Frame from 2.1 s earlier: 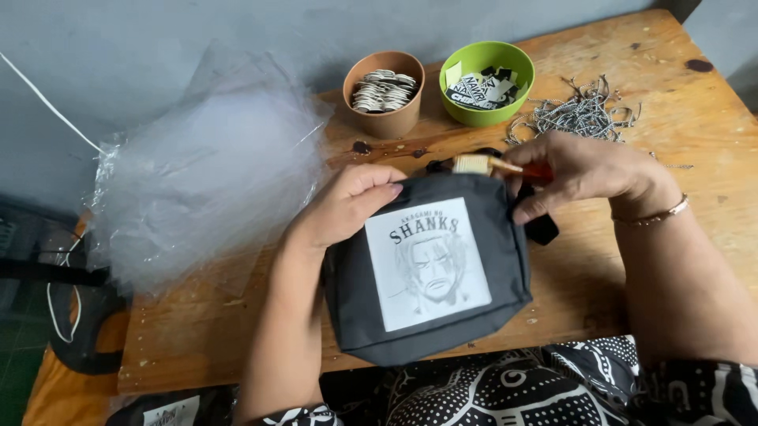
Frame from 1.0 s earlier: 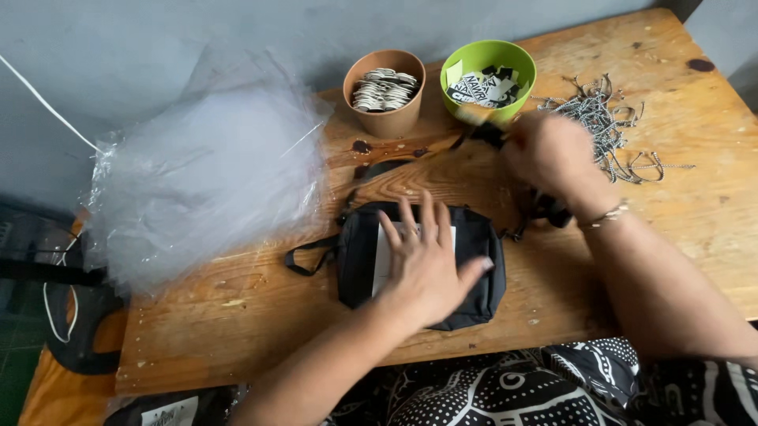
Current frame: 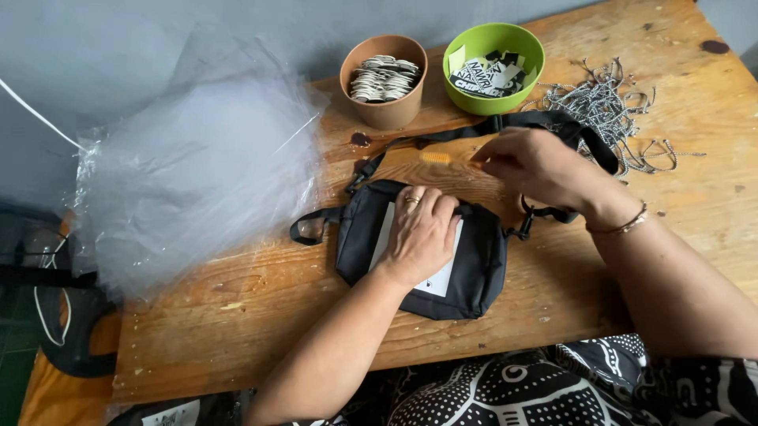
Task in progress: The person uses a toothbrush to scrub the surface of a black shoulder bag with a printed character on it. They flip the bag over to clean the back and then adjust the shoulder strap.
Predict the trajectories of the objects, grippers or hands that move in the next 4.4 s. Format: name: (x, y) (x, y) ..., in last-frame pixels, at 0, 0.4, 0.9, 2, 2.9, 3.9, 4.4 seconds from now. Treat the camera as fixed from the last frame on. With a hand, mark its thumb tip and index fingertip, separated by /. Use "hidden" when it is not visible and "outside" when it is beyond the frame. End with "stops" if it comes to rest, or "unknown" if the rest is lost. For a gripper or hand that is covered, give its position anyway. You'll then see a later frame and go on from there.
orange toothbrush: (469, 162) (489, 239) (417, 180) (438, 185) (473, 190) (438, 191) (419, 191)
left hand: (458, 219)/(454, 208) (381, 180)/(389, 180) (393, 186)/(393, 157) (409, 185)/(406, 162) (413, 183)/(407, 163) (414, 178)/(405, 164) (346, 160)/(393, 149)
right hand: (484, 166)/(475, 160) (504, 230)/(495, 233) (419, 179)/(418, 173) (449, 178)/(441, 176) (487, 177)/(485, 178) (435, 176)/(428, 174) (429, 194)/(425, 193)

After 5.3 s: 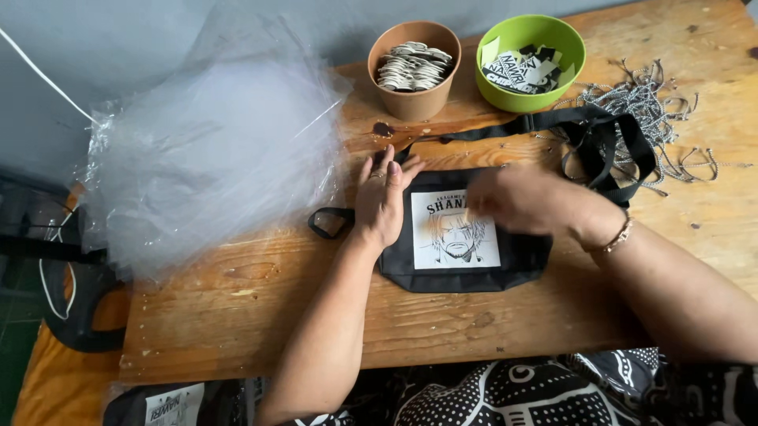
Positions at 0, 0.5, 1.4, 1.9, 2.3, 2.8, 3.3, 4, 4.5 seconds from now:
black shoulder bag with printed character: (459, 231) (464, 228) (445, 224) (445, 224) (447, 223) (444, 222) (448, 222) (455, 234) (464, 251)
orange toothbrush: (459, 211) (531, 176) (525, 182) (525, 229) (514, 224) (452, 242) (562, 194) (512, 137) (472, 158)
left hand: (393, 164)/(427, 160) (432, 190)/(428, 163) (462, 221)/(445, 171) (461, 220)/(445, 171) (453, 203)/(447, 168) (453, 198)/(448, 170) (453, 205)/(449, 169) (460, 211)/(449, 171) (462, 224)/(464, 200)
right hand: (472, 212)/(470, 214) (564, 165)/(544, 191) (551, 172)/(537, 170) (536, 216)/(530, 219) (528, 212)/(525, 221) (452, 241)/(450, 239) (587, 186)/(593, 184) (520, 162)/(519, 138) (481, 164)/(475, 153)

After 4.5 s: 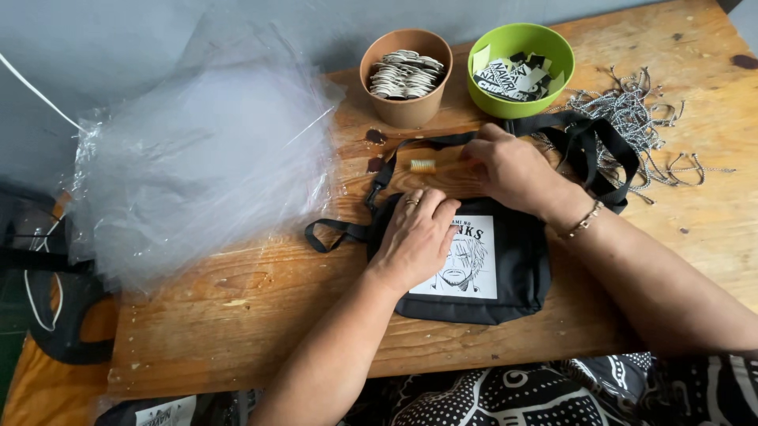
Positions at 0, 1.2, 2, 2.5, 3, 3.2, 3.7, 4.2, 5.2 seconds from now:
black shoulder bag with printed character: (457, 257) (461, 257) (472, 275) (479, 286) (481, 275) (475, 269) (470, 268) (472, 264) (467, 256)
left hand: (455, 230)/(456, 206) (455, 221)/(454, 204) (463, 215)/(446, 212) (439, 212)/(440, 202) (415, 211)/(417, 207) (426, 208)/(425, 218) (427, 229)/(424, 182) (444, 229)/(425, 181) (513, 306)/(455, 207)
right hand: (473, 170)/(467, 159) (546, 127)/(546, 119) (518, 203)/(493, 177) (469, 232)/(468, 224) (470, 208)/(467, 203) (460, 204)/(466, 196) (452, 211)/(463, 197) (444, 217)/(448, 199) (464, 211)/(457, 194)

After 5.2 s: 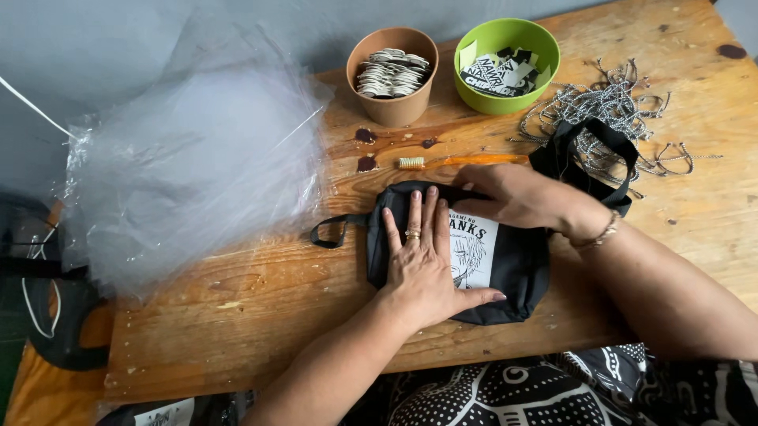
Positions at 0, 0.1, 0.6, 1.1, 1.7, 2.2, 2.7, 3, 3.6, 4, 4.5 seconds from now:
black shoulder bag with printed character: (457, 252) (458, 252) (457, 255) (460, 264) (458, 279) (442, 275) (443, 275) (443, 275) (454, 271) stops
left hand: (502, 300)/(443, 204) (501, 301)/(442, 203) (486, 264)/(451, 184) (475, 244)/(455, 175) (474, 250)/(452, 221) (456, 244)/(440, 222) (458, 243)/(445, 219) (458, 243)/(445, 218) (474, 217)/(444, 179) (441, 185)/(447, 178) (456, 120)/(454, 140)
right hand: (452, 207)/(446, 191) (466, 213)/(460, 190) (459, 216)/(454, 205) (465, 223)/(462, 198) (480, 231)/(475, 218) (526, 228)/(515, 201) (518, 219)/(494, 196) (510, 202)/(508, 192) (466, 180)/(473, 166) (486, 167)/(478, 146) (484, 123)/(479, 123)

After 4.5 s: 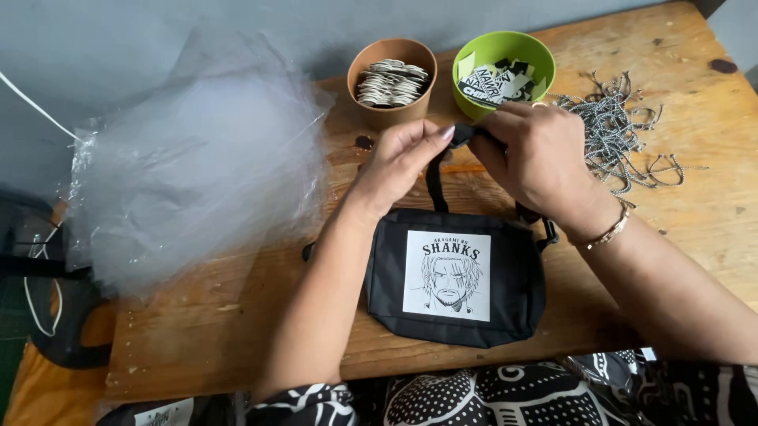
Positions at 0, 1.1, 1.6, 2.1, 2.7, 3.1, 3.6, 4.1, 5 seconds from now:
black shoulder bag with printed character: (454, 277) (454, 275) (455, 276) (455, 276) (451, 262) (451, 262) (447, 260) (464, 264) (464, 266)
left hand: (452, 132)/(450, 150) (476, 157)/(478, 145) (451, 152)/(451, 127) (408, 127)/(406, 117) (428, 165)/(438, 149) (456, 187)/(456, 149) (438, 187)/(446, 151) (458, 211)/(448, 157) (455, 194)/(456, 185)
right hand: (479, 135)/(474, 134) (461, 173)/(460, 150) (492, 186)/(486, 158) (498, 204)/(501, 181) (508, 188)/(486, 163) (479, 173)/(471, 140) (501, 204)/(494, 189) (516, 202)/(498, 180) (517, 211)/(505, 196)

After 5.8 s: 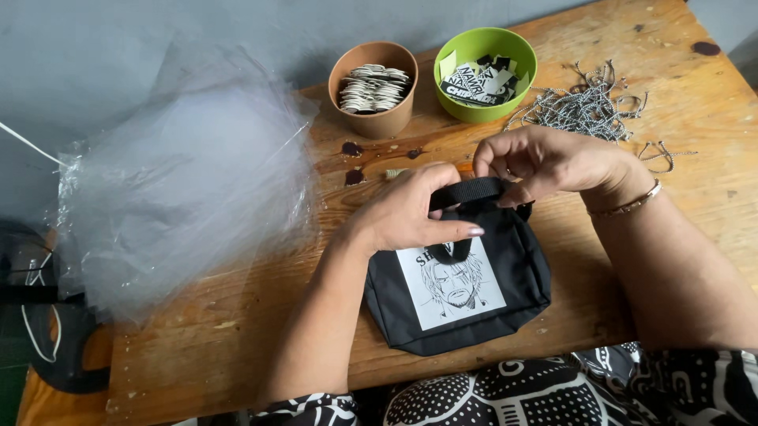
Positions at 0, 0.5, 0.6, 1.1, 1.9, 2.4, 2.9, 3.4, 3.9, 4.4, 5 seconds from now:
left hand: (479, 233)/(458, 208) (482, 223)/(450, 128) (481, 217)/(458, 144) (431, 180)/(440, 180) (441, 191)/(465, 161) (442, 199)/(439, 191) (456, 199)/(458, 174) (465, 198)/(457, 144) (409, 178)/(389, 203) (412, 213)/(381, 224) (477, 215)/(446, 134)
right hand: (502, 208)/(487, 189) (486, 196)/(462, 182) (490, 195)/(467, 175) (505, 229)/(481, 208) (498, 246)/(473, 213) (590, 149)/(536, 119) (469, 241)/(460, 211) (459, 233)/(468, 221) (534, 201)/(525, 194) (525, 176)/(521, 176) (508, 211)/(505, 210)

